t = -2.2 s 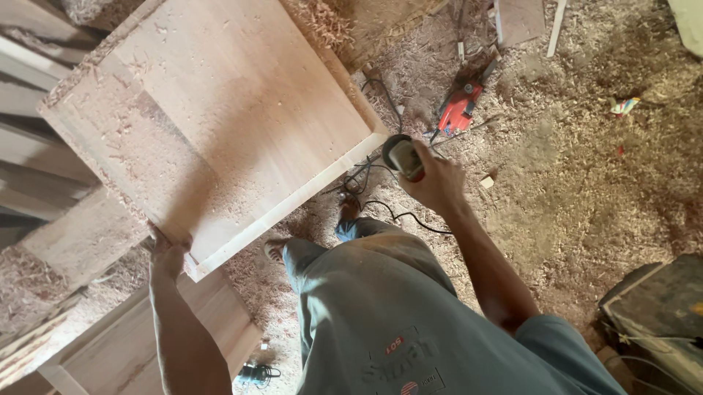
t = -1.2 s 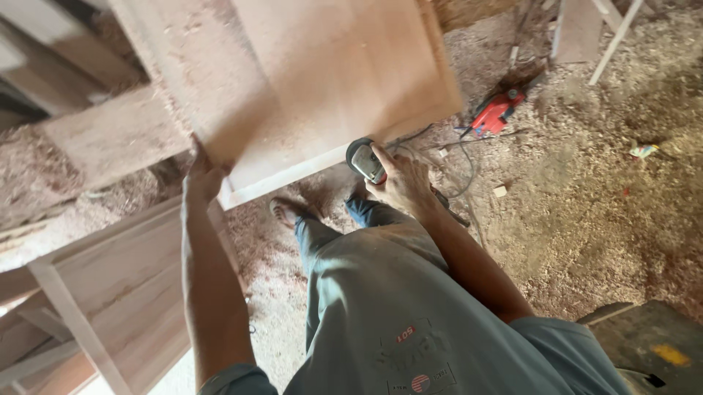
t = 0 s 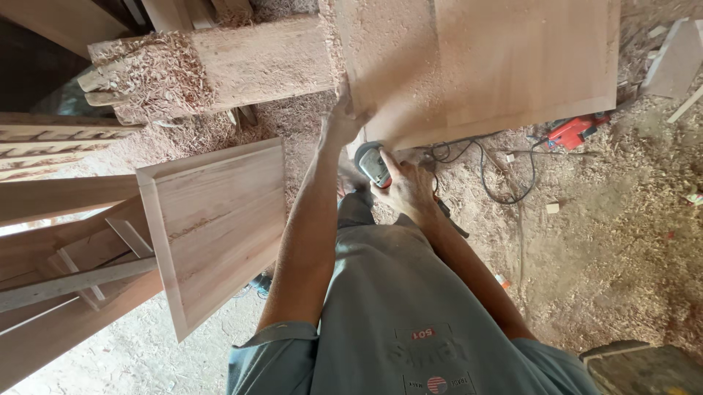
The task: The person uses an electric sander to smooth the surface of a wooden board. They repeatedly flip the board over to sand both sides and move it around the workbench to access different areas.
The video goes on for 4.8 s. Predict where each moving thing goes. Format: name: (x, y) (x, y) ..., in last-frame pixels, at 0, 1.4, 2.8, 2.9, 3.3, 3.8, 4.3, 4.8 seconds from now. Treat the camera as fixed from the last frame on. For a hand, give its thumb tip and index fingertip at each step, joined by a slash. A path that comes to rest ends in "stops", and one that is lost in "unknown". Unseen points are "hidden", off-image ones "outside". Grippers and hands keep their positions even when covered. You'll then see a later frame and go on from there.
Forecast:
square wooden panel: (472, 24) (482, 13) outside outside outside outside (420, 21) (440, 20)
red electric disc sander: (381, 173) (420, 186) (653, 233) (661, 233) (674, 219) (594, 186) (387, 174) (370, 172)
left hand: (374, 107)/(340, 74) (380, 106)/(350, 85) (512, 86)/(511, 86) (467, 61)/(470, 60) (412, 71)/(415, 82) (358, 128)/(365, 120) (336, 112)/(307, 94) (364, 109)/(335, 85)
right hand: (374, 185)/(383, 148) (410, 198)/(424, 163) (655, 213)/(690, 212) (661, 217)/(694, 216) (667, 204)/outside (574, 177)/(610, 153) (379, 184)/(385, 149) (363, 183)/(373, 145)

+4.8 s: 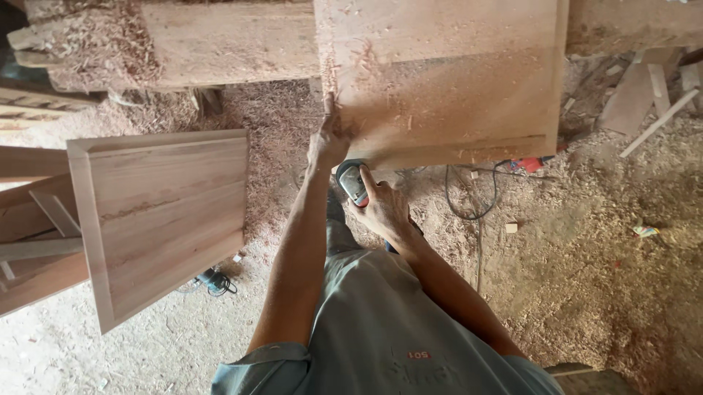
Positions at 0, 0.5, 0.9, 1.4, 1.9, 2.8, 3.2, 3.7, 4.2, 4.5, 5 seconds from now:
square wooden panel: (443, 49) (434, 48) (430, 41) (419, 33) (426, 43) (455, 57) (465, 61) (466, 46) (467, 28) (417, 62) (384, 46)
red electric disc sander: (360, 192) (454, 186) (524, 191) (579, 194) (546, 189) (388, 193) (362, 198) (430, 207) (562, 220) (611, 214) (614, 190)
left hand: (358, 127)/(329, 99) (335, 135)/(330, 109) (359, 132)/(323, 97) (345, 141)/(326, 106) (354, 139)/(327, 106) (367, 125)/(336, 95) (378, 126)/(348, 92) (360, 106)/(339, 90) (361, 73)/(363, 101) (334, 161)/(347, 180) (380, 167)/(383, 163)
right hand: (351, 203)/(365, 165) (443, 199)/(462, 163) (510, 200)/(534, 167) (564, 201)/(596, 175) (532, 195)/(557, 167) (380, 203)/(390, 167) (353, 208)/(363, 170) (415, 214)/(438, 184) (551, 208)/(588, 189) (604, 195)/(645, 183) (609, 172)/(646, 157)

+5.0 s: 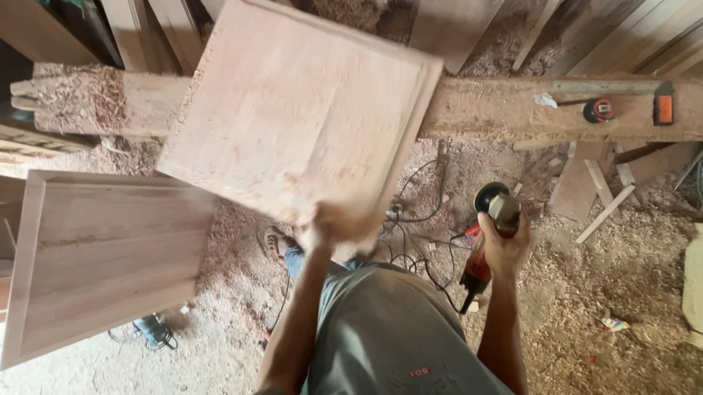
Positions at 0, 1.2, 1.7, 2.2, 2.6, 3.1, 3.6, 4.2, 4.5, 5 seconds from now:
square wooden panel: (305, 118) (312, 86) (321, 96) (330, 99) (319, 95) (314, 93) stops
red electric disc sander: (490, 236) (253, 217) (209, 211) (314, 214) (414, 228) (380, 227) (447, 230) (415, 224) (453, 244) (392, 221)
left hand: (303, 217)/(308, 214) (227, 157)/(199, 118) (235, 159)/(209, 123) (237, 159)/(212, 122) (233, 165)/(211, 127) (226, 163)/(209, 127) (225, 165)/(207, 130) (225, 164)/(203, 133) (223, 168)/(199, 138) (219, 167)/(202, 140)
right hand: (481, 218)/(512, 207) (244, 227)/(262, 194) (202, 221)/(214, 184) (305, 222)/(321, 189) (403, 234)/(426, 206) (374, 232)/(391, 207) (435, 234)/(456, 216) (407, 232)/(427, 209) (440, 244)/(463, 226) (383, 229)/(399, 200)

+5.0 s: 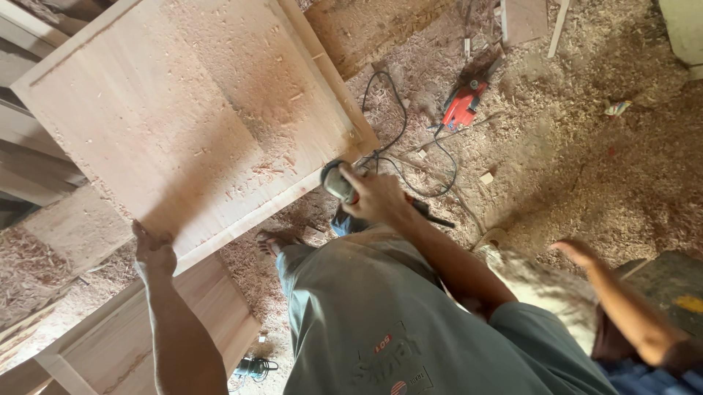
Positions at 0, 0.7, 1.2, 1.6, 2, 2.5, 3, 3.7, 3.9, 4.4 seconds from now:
square wooden panel: (198, 104) (202, 107) (237, 93) (264, 86) (267, 81) (263, 83) (261, 86) (265, 86) (263, 88) (235, 83)
red electric disc sander: (349, 190) (383, 173) (359, 190) (315, 211) (271, 235) (233, 259) (254, 241) (250, 248) (237, 257) (307, 207)
left hand: (166, 236)/(131, 223) (171, 239)/(134, 226) (201, 214)/(159, 201) (221, 193)/(175, 178) (225, 187)/(183, 172) (224, 188)/(185, 175) (222, 188)/(186, 175) (224, 192)/(190, 180) (224, 193)/(187, 180) (195, 191)/(179, 199)
right hand: (346, 202)/(344, 165) (378, 186)/(384, 149) (356, 201)/(352, 163) (313, 222)/(306, 187) (271, 246)/(260, 210) (234, 269)/(218, 240) (251, 254)/(246, 221) (251, 263)/(239, 227) (239, 269)/(225, 238) (295, 221)/(304, 184)

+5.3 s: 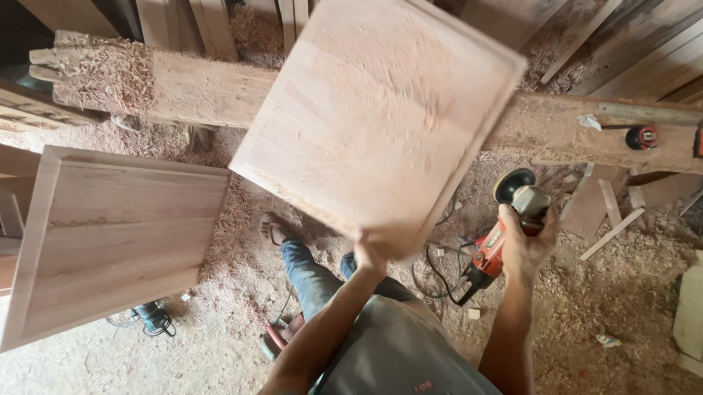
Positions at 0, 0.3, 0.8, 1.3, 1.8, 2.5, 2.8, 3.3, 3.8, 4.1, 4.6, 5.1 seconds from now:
square wooden panel: (379, 121) (378, 113) (366, 114) (342, 124) (330, 146) (345, 145) (326, 142) (323, 144) (326, 145) (331, 145) (342, 154) (342, 155)
red electric disc sander: (507, 228) (530, 250) (516, 251) (397, 274) (242, 261) (306, 255) (366, 256) (421, 263) (423, 261) (378, 263) (322, 270) (258, 270)
left hand: (351, 224)/(362, 231) (316, 177)/(326, 176) (327, 193)/(336, 183) (240, 184)/(197, 184) (246, 190)/(228, 155) (262, 184)/(242, 152) (245, 185)/(224, 150) (236, 192)/(225, 154) (240, 194)/(224, 157) (244, 196)/(226, 160) (245, 198)/(226, 164) (261, 202)/(243, 166)
right hand: (506, 209)/(541, 195) (526, 229)/(564, 213) (507, 232)/(537, 213) (380, 271)/(404, 246) (235, 271)/(251, 235) (297, 260)/(316, 230) (354, 261)/(374, 235) (407, 266)/(428, 245) (410, 264)/(431, 241) (370, 271)/(389, 243) (310, 276)/(326, 245) (249, 279)/(263, 243)

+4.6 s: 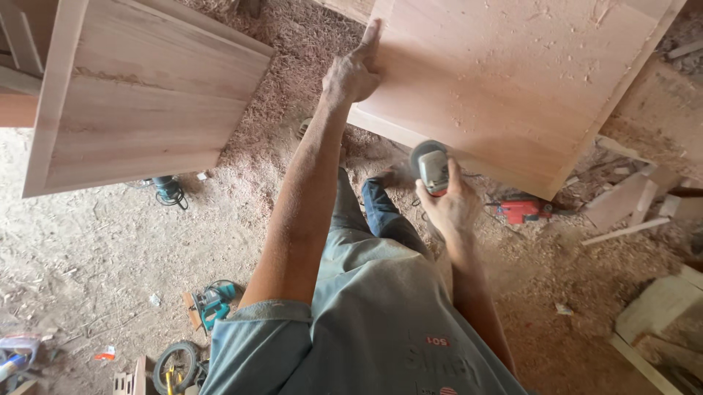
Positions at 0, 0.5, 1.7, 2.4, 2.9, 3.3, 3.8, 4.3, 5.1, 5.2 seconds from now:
square wooden panel: (522, 55) (517, 56) (497, 58) (499, 53) (502, 55) (499, 44) (502, 46) (519, 56) (505, 50) (498, 44)
red electric disc sander: (435, 180) (373, 156) (346, 136) (352, 139) (423, 166) (523, 215) (460, 182) (386, 147) (424, 179) (433, 184)
left hand: (375, 69)/(372, 16) (384, 81)/(383, 28) (385, 76)/(380, 25) (388, 72)/(382, 17) (393, 70)/(383, 17) (395, 66)/(387, 11) (395, 72)/(385, 13) (407, 75)/(398, 21) (383, 25)/(372, 40) (385, 14)/(373, 38)
right hand: (419, 182)/(450, 156) (359, 161)/(388, 129) (336, 145)/(363, 109) (339, 143)/(367, 111) (407, 167)/(443, 143) (509, 212)/(539, 201) (447, 187)/(479, 165) (372, 155)/(403, 125) (408, 174)/(442, 166) (419, 175)/(458, 170)

